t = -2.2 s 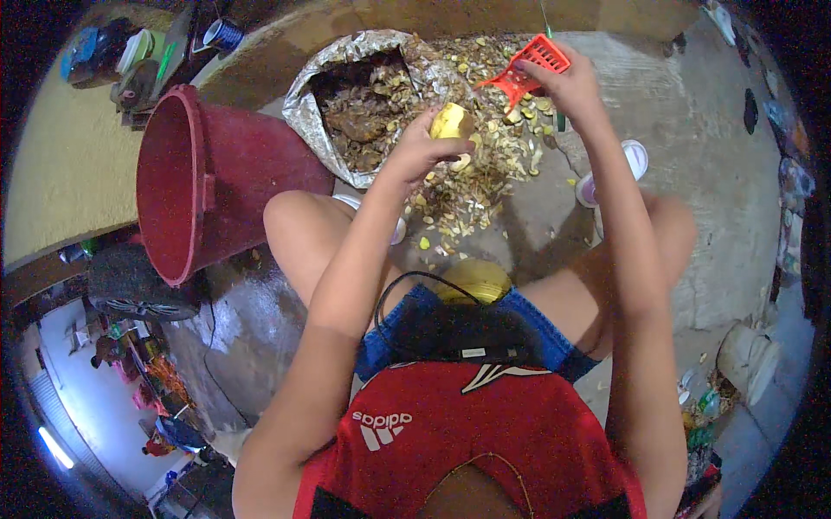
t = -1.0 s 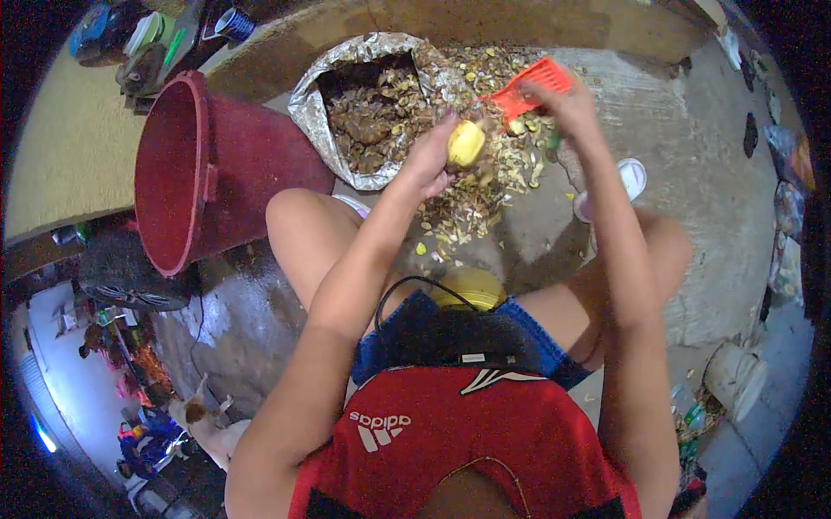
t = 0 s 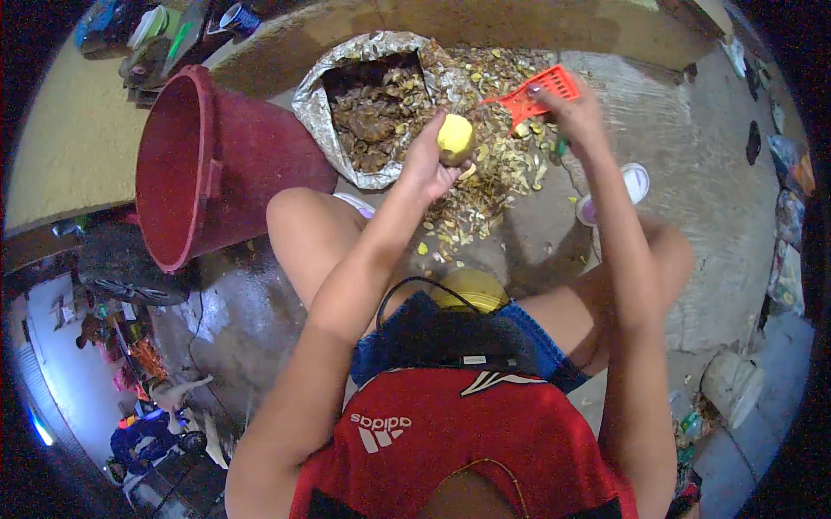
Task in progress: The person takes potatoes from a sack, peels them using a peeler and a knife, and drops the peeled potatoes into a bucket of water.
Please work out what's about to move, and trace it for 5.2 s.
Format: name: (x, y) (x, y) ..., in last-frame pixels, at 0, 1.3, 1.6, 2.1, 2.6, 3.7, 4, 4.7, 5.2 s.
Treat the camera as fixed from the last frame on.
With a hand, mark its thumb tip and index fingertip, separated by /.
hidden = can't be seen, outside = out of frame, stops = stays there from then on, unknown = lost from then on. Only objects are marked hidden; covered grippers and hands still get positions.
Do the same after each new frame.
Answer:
yellow peeled potato: (456, 139) (458, 134) (466, 136) (474, 141) (457, 141) (468, 151) (463, 140) (462, 129) (479, 142)
orange plastic peeler: (534, 96) (499, 122) (546, 92) (553, 89) (495, 131) (514, 114) (557, 84) (531, 103) (532, 112)
green-handled knife: (561, 136) (527, 112) (573, 127) (576, 126) (522, 116) (554, 139) (583, 127) (557, 140) (562, 110)
left hand: (442, 113)/(462, 124) (432, 110)/(460, 115) (450, 108)/(468, 113) (455, 110)/(468, 120) (438, 114)/(469, 122) (459, 119)/(480, 124) (459, 110)/(477, 122) (474, 124)/(459, 111) (506, 173)/(496, 139)
right hand: (534, 88)/(540, 84) (501, 113)/(508, 104) (546, 83)/(552, 78) (553, 82)/(560, 78) (495, 123)/(499, 111) (513, 104)/(516, 97) (558, 76)/(563, 76) (528, 95)/(535, 92) (533, 102)/(537, 92)

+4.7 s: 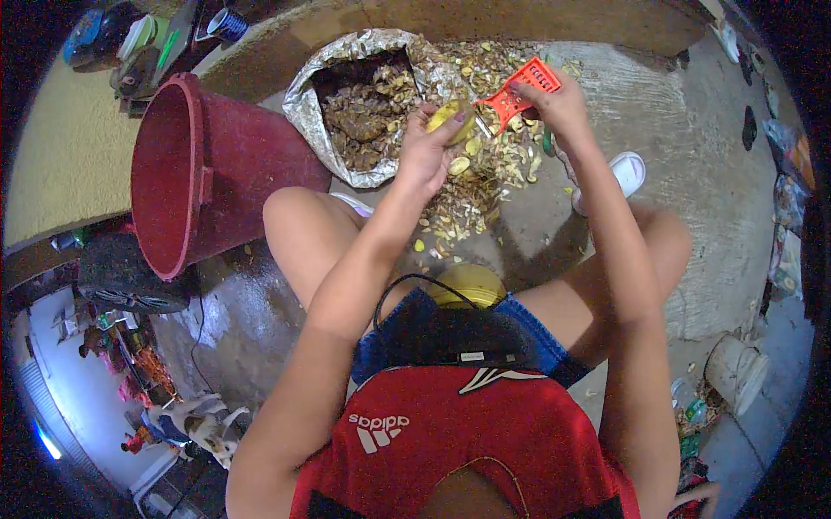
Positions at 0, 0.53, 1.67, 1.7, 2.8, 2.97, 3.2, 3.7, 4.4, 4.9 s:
yellow peeled potato: (449, 123) (467, 136) (473, 138) (469, 137) (463, 144) (464, 146) (469, 147) (470, 157) (470, 143) (463, 144)
orange plastic peeler: (518, 93) (519, 103) (511, 96) (507, 95) (534, 88) (531, 87) (535, 89) (494, 119) (505, 98) (535, 77)
green-handled knife: (547, 130) (550, 99) (550, 120) (547, 120) (564, 83) (561, 76) (565, 95) (536, 143) (543, 127) (562, 106)
left hand: (461, 118)/(445, 106) (496, 166)/(484, 132) (483, 170)/(478, 126) (484, 170)/(478, 126) (484, 177)/(464, 128) (488, 177)/(467, 128) (488, 181)/(471, 134) (496, 186)/(485, 141) (478, 169)/(468, 136) (483, 171)/(470, 130)
right hand: (515, 86)/(522, 82) (519, 93)/(524, 82) (506, 88)/(510, 84) (507, 86)/(511, 82) (531, 81)/(538, 75) (529, 82)/(538, 72) (532, 84)/(539, 78) (489, 114)/(491, 106) (506, 87)/(510, 86) (542, 64)/(536, 64)

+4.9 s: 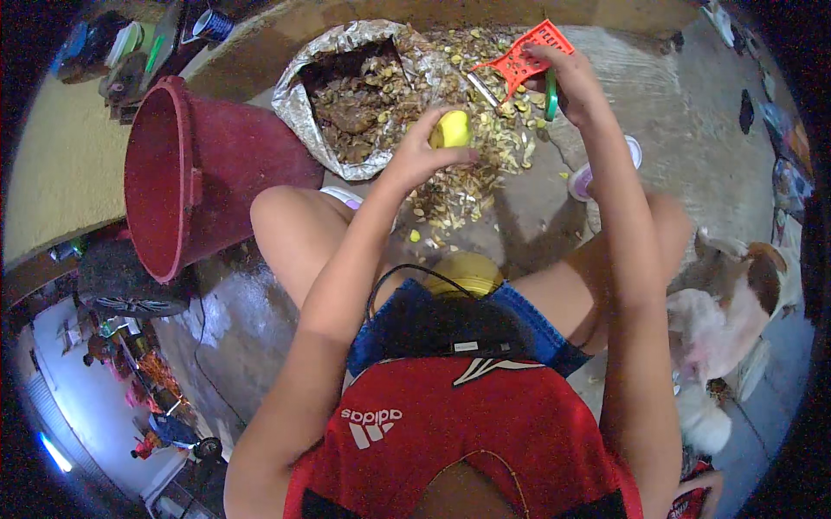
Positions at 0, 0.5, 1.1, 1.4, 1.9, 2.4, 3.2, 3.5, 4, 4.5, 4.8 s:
orange plastic peeler: (522, 60) (517, 64) (532, 52) (533, 65) (492, 78) (498, 70) (506, 65) (546, 48) (534, 53) (506, 73) (475, 103)
green-handled knife: (551, 88) (547, 98) (561, 89) (561, 53) (527, 112) (532, 105) (537, 101) (565, 87) (562, 58) (546, 115) (514, 103)
left hand: (472, 158)/(457, 117) (473, 164)/(466, 131) (472, 167)/(461, 128) (423, 104)/(458, 117) (428, 103)/(459, 114) (423, 102)/(450, 109) (421, 101)/(456, 116) (430, 105)/(459, 117) (435, 102)/(459, 114) (421, 100)/(444, 110) (431, 104)/(450, 109)
right hand: (528, 47)/(523, 47) (509, 59)/(513, 57) (517, 49)/(525, 43) (523, 56)/(536, 46) (491, 66)/(497, 62) (499, 54)/(501, 53) (505, 53)/(504, 54) (548, 34)/(548, 31) (529, 42)/(541, 32) (510, 59)/(513, 63) (474, 89)/(481, 90)

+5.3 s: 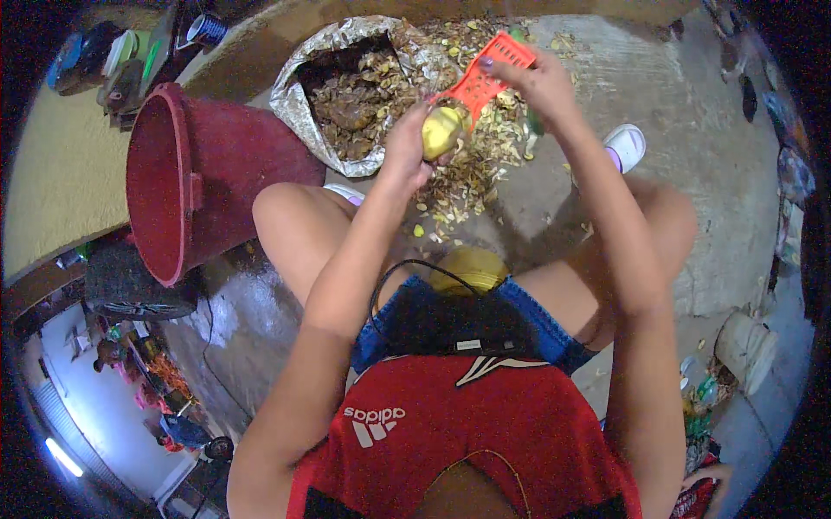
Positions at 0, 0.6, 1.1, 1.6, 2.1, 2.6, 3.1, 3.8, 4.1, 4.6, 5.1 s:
orange plastic peeler: (486, 79) (463, 107) (472, 103) (475, 95) (518, 53) (467, 106) (536, 37) (517, 56) (492, 76) (488, 84) (522, 53)
green-handled knife: (525, 65) (500, 65) (505, 56) (510, 54) (558, 29) (500, 58) (581, 35) (565, 35) (530, 45) (520, 44) (567, 30)
left hand: (432, 102)/(448, 111) (414, 98)/(446, 102) (436, 104)/(454, 111) (435, 96)/(454, 105) (430, 100)/(456, 117) (428, 95)/(454, 92) (432, 94)/(448, 116) (430, 88)/(462, 103) (428, 94)/(455, 96) (428, 93)/(452, 97) (417, 86)/(444, 100)
right hand: (484, 70)/(489, 66) (469, 91)/(478, 88) (476, 86)/(486, 71) (479, 79)/(486, 68) (517, 41)/(526, 42) (470, 90)/(478, 82) (548, 26)/(549, 30) (527, 40)/(535, 42) (497, 62)/(503, 63) (500, 61)/(502, 60) (530, 36)/(540, 44)

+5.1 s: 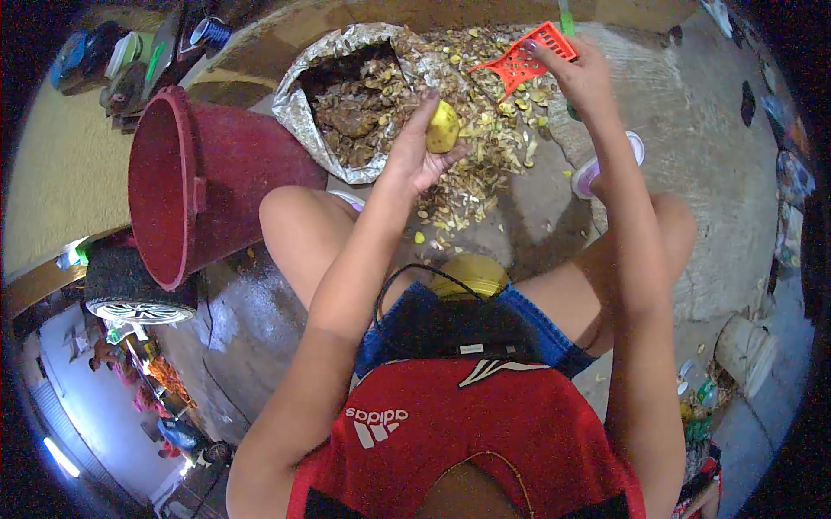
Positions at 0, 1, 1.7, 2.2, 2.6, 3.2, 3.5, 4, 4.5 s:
yellow peeled potato: (443, 127) (438, 135) (445, 130) (443, 130) (422, 85) (424, 108) (446, 118) (450, 128) (454, 124)
orange plastic peeler: (525, 62) (490, 83) (507, 73) (480, 101) (494, 68) (512, 67) (496, 81) (486, 89) (516, 69)
green-handled knife: (569, 39) (527, 50) (550, 44) (515, 61) (539, 43) (553, 42) (531, 43) (526, 49) (557, 41)
left hand: (420, 95)/(447, 109) (430, 102)/(448, 107) (431, 100)/(458, 114) (416, 100)/(453, 106) (424, 96)/(449, 98) (402, 82)/(435, 85) (468, 147)/(460, 113) (453, 147)/(444, 111) (469, 146)/(447, 106)
right hand: (532, 45)/(542, 53) (494, 70)/(506, 71) (515, 53)/(521, 61) (489, 78)/(496, 79) (502, 58)/(511, 58) (518, 55)/(524, 63) (506, 61)/(509, 65) (493, 74)/(506, 70) (519, 51)/(527, 62)

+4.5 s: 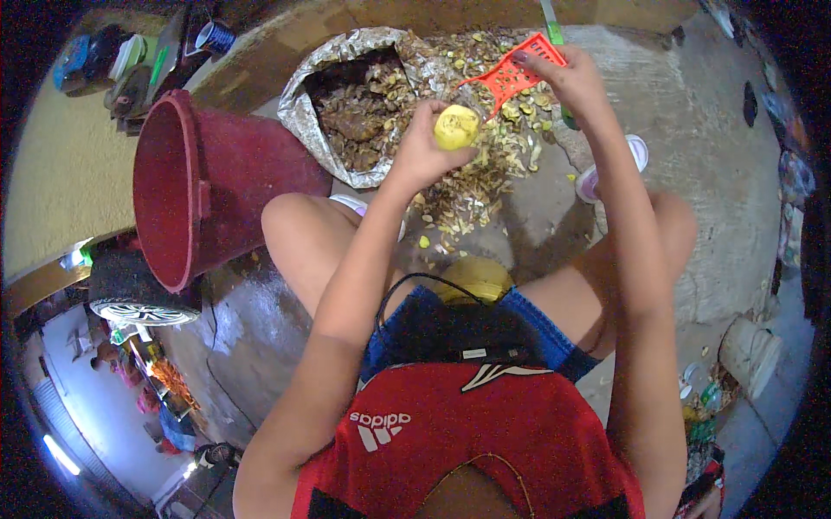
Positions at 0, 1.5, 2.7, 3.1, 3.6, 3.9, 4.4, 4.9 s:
yellow peeled potato: (456, 128) (163, 185) hidden hidden hidden hidden hidden hidden
orange plastic peeler: (517, 73) (543, 65) (510, 123) (506, 120) (491, 119) (489, 123) (477, 77) (486, 80)
green-handled knife: (557, 44) (587, 46) (524, 72) (521, 71) (503, 72) (498, 75) (499, 48) (517, 84)
brown unpeeled potato: hidden hidden hidden hidden hidden hidden (364, 89) (428, 114)
left hand: (471, 150)/(448, 110) (179, 175)/(165, 179) (339, 115)/(338, 107) (328, 133)/(324, 128) (328, 137)/(318, 127) (336, 144)/(327, 135) (359, 72)/(371, 66) (412, 93)/(438, 101)
right hand: (520, 54)/(528, 65) (542, 50)/(555, 55) (518, 106)/(531, 105) (516, 107)/(530, 103) (501, 108)/(513, 102) (493, 109)/(509, 108) (477, 71)/(486, 70) (493, 66)/(490, 61)

